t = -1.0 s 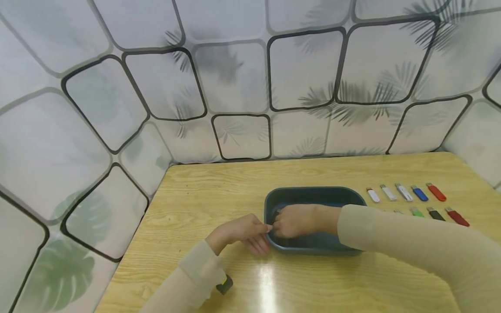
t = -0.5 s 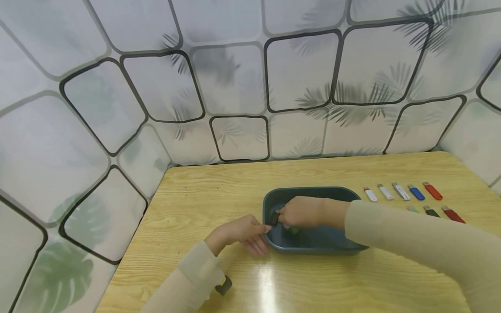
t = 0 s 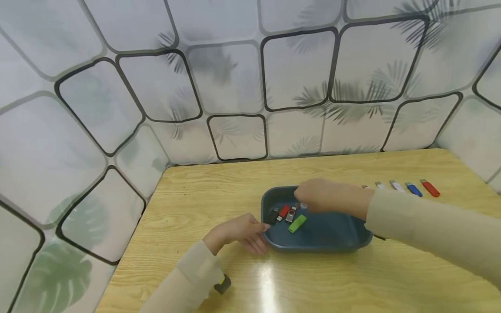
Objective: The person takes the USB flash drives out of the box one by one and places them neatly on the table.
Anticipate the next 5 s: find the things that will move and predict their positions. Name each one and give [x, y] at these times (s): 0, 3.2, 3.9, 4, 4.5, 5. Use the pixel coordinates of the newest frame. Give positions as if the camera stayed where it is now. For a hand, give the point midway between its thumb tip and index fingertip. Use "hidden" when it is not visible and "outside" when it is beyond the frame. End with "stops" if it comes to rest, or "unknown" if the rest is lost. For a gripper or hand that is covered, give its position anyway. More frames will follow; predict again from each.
white USB flash drive: [304, 205] [404, 252] [404, 252] [404, 252] hidden hidden

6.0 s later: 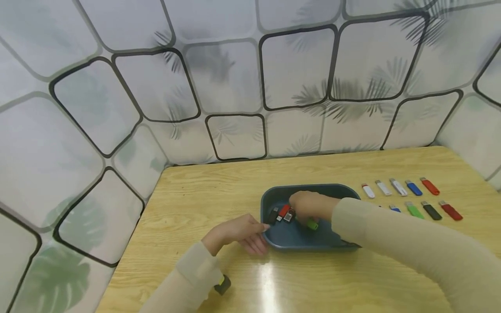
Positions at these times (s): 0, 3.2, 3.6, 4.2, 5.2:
green USB flash drive: [312, 224] [421, 248] [421, 248] [421, 248] hidden

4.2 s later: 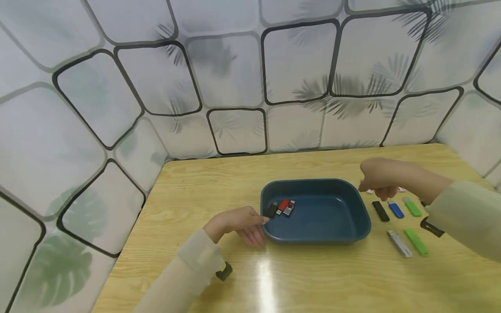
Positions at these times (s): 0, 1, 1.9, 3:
brown and silver USB flash drive: [289, 209] [289, 209] [286, 214] [303, 212]
right hand: [364, 191] [295, 198] [289, 205] [293, 203]

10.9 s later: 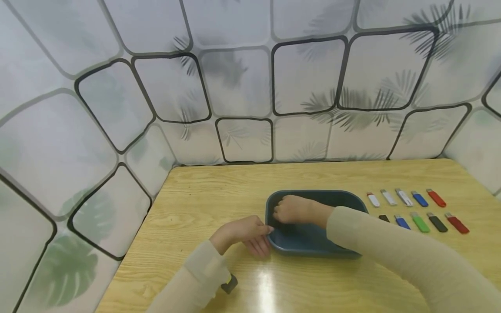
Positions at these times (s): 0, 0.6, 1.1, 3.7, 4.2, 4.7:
red USB flash drive: hidden hidden [310, 215] [468, 261] stops
right hand: [282, 217] [289, 217] [316, 221] unknown

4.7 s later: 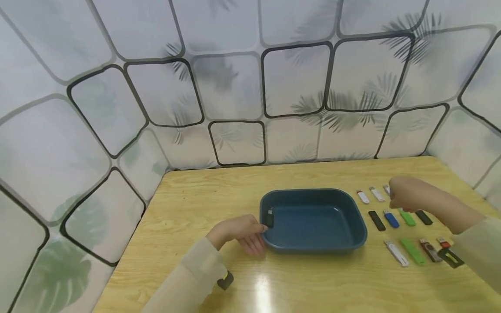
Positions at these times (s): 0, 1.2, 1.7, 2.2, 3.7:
right hand: [393, 205] [294, 201] [273, 212] unknown

